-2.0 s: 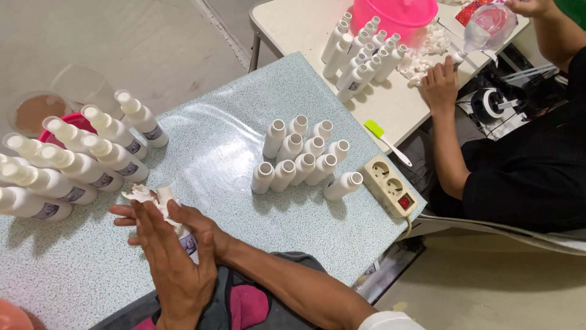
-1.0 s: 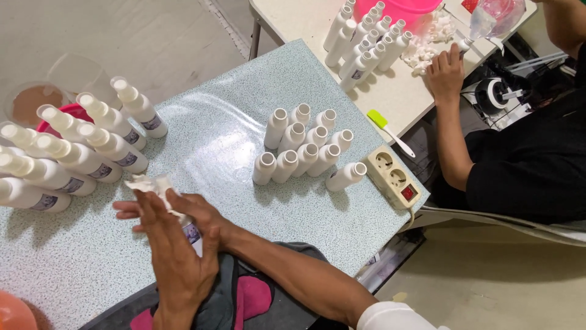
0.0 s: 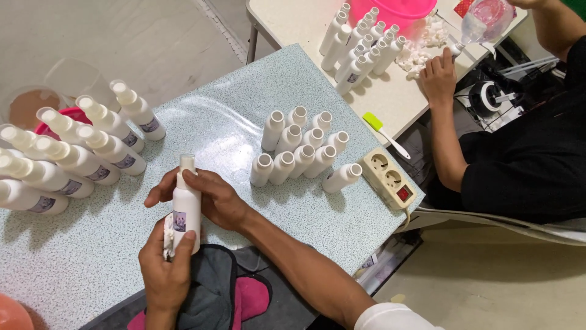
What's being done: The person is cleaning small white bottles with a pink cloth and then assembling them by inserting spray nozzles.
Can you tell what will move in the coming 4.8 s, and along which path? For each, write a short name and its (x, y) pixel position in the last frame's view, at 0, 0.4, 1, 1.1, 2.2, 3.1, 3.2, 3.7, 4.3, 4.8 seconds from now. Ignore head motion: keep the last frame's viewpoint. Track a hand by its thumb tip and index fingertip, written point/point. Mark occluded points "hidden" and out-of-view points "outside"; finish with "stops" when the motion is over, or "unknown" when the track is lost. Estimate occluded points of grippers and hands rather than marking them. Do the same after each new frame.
white spray bottle with purple label: (187, 207) (177, 228) (173, 220) (166, 219) (175, 199) (186, 201) (178, 207) (192, 203) (178, 228) (192, 209)
crumpled white tissue: (169, 235) (205, 243) hidden hidden (144, 197) (159, 199) (147, 201) (164, 198) (141, 209) (168, 201)
left hand: (190, 233)/(188, 222) (199, 237)/(201, 237) (195, 231)/(183, 232) (189, 229)/(175, 230) (215, 224)/(152, 198) (218, 225)/(162, 201) (221, 229)/(153, 203) (230, 235)/(170, 200) (217, 239)/(142, 205) (227, 242)/(169, 202)
right hand: (184, 173)/(161, 193) (165, 197)/(158, 219) (154, 199)/(134, 217) (155, 202)/(135, 204) (168, 174)/(148, 171) (184, 165)/(157, 170) (178, 169)/(139, 174) (196, 163)/(160, 181) (151, 198)/(126, 169) (180, 179)/(157, 145)

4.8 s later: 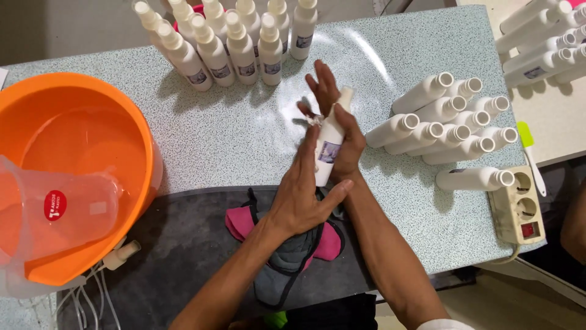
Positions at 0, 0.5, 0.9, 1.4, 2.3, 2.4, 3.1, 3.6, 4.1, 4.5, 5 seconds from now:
white spray bottle with purple label: (331, 139) (328, 140) (335, 135) (327, 132) (324, 115) (319, 119) (314, 131) (293, 140) (312, 134) (307, 142) (300, 147)
crumpled white tissue: (315, 122) (316, 132) (317, 143) (304, 150) (294, 142) (295, 144) (277, 146) (297, 123) (308, 119) (316, 116) (299, 105)
left hand: (349, 185)/(315, 123) (352, 178)/(312, 120) (345, 175)/(317, 125) (333, 166)/(318, 141) (285, 136)/(293, 127) (281, 135)/(293, 132) (281, 137)/(282, 123) (298, 145)/(283, 105) (339, 162)/(299, 111) (339, 159)/(311, 105) (318, 143)/(285, 93)
right hand: (337, 105)/(325, 63) (332, 111)/(327, 61) (349, 97)/(335, 59) (349, 90)/(321, 68) (332, 101)/(305, 83) (325, 106)/(294, 87) (309, 121)/(278, 101) (288, 143)/(274, 137) (317, 110)/(277, 92) (315, 119)/(264, 106) (307, 115)/(251, 116)

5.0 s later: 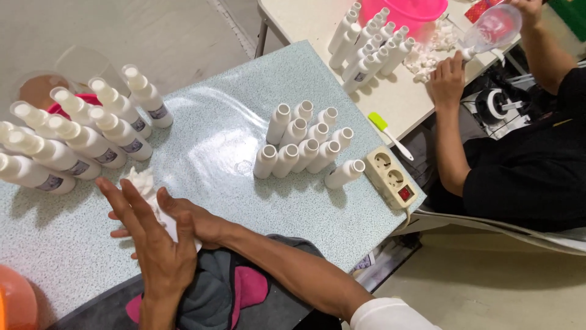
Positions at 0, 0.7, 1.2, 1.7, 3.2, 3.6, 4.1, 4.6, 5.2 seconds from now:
white spray bottle with purple label: (168, 220) (164, 224) (182, 196) (169, 210) (171, 218) (193, 194) (176, 214) (182, 211) (180, 220)
crumpled white tissue: (143, 185) (143, 186) (183, 203) (160, 202) (161, 201) (194, 186) (164, 192) (169, 196) (155, 186)
left hand: (181, 210)/(121, 181) (183, 214)/(128, 181) (231, 225)/(183, 183) (199, 218)/(171, 176) (186, 226)/(128, 180) (230, 227)/(179, 180) (210, 225)/(138, 185) (214, 223)/(172, 179) (203, 225)/(144, 181)
right hand: (160, 189)/(114, 207) (159, 197)/(121, 204) (194, 161)/(143, 176) (190, 175)/(143, 186) (178, 182)/(128, 206) (200, 161)/(158, 187) (186, 170)/(130, 184) (188, 165)/(141, 190) (172, 181)/(125, 197)

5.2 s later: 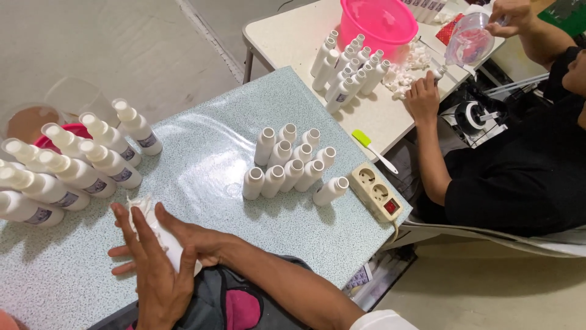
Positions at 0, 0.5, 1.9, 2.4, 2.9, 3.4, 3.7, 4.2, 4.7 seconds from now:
white spray bottle with purple label: (168, 242) (165, 245) (164, 244) (180, 226) (181, 223) (189, 207) (169, 228) (170, 213) (147, 225)
crumpled white tissue: (143, 209) (125, 213) (135, 209) (150, 209) (151, 212) (161, 208) (121, 212) (146, 219) (129, 224)
left hand: (192, 245)/(133, 205) (180, 241)/(109, 217) (182, 238)/(119, 209) (215, 240)/(162, 204) (225, 244)/(160, 208) (231, 244)/(171, 203) (211, 240)/(132, 209) (215, 258)/(150, 214) (199, 266)/(151, 219)
right hand: (160, 203)/(114, 222) (146, 218)/(111, 230) (147, 217)/(110, 227) (172, 189)/(127, 204) (171, 180)/(128, 205) (197, 169)/(150, 177) (176, 182)/(132, 195) (183, 179)/(143, 188) (161, 193)/(121, 213)

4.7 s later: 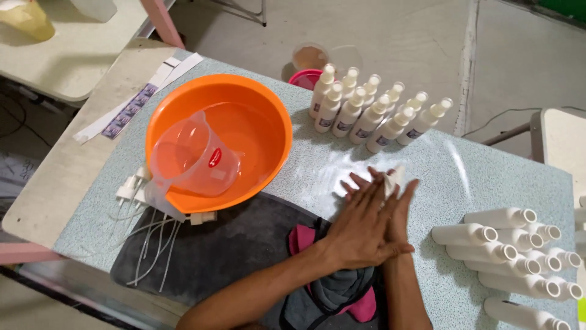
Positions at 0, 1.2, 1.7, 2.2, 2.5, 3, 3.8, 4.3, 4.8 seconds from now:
white spray bottle with purple label: (390, 191) (404, 191) (390, 190) (398, 203) (398, 208) (427, 217) (415, 214) (421, 215) (424, 216)
crumpled white tissue: (392, 182) (398, 192) (391, 175) (402, 191) (399, 186) (386, 186) (351, 201) (348, 193) (354, 196)
left hand: (413, 253)/(399, 190) (417, 260)/(406, 197) (417, 242)/(398, 172) (425, 260)/(414, 186) (425, 255)/(413, 184) (377, 216)/(387, 189) (359, 176)/(357, 173) (350, 184)/(348, 180) (361, 192)/(366, 191)
right hand: (419, 181)/(369, 165) (447, 195)/(406, 160) (426, 186)/(381, 159) (423, 181)/(381, 158) (420, 182)/(378, 157) (464, 206)/(425, 164) (436, 196)/(385, 164) (445, 196)/(394, 165) (436, 196)/(409, 205)

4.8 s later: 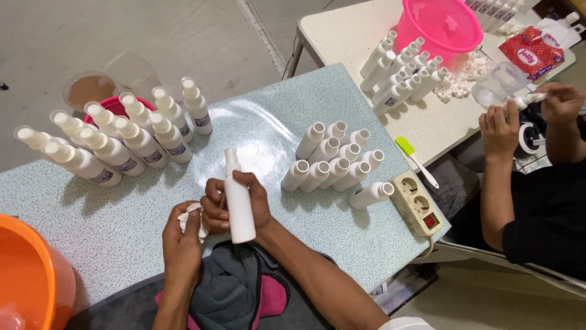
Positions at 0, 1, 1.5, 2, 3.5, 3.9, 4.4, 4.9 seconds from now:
white spray bottle with purple label: (239, 200) (218, 208) (219, 207) (216, 206) (213, 219) (211, 214) (212, 201) (209, 212)
crumpled white tissue: (191, 219) (170, 221) (171, 214) (169, 218) (159, 220) (174, 225) (203, 224) (194, 220)
left hand: (194, 211)/(201, 204) (174, 209)/(164, 190) (184, 214)/(176, 200) (153, 222)/(180, 215) (159, 222)/(159, 216) (178, 226)/(172, 221) (204, 226)/(201, 221) (199, 222)/(192, 217)
right hand: (234, 176)/(220, 201) (212, 171)/(191, 197) (217, 168)/(191, 193) (208, 178)/(198, 196) (202, 194)/(191, 200) (204, 189)/(197, 197) (206, 181)/(184, 186) (201, 181)/(180, 194)

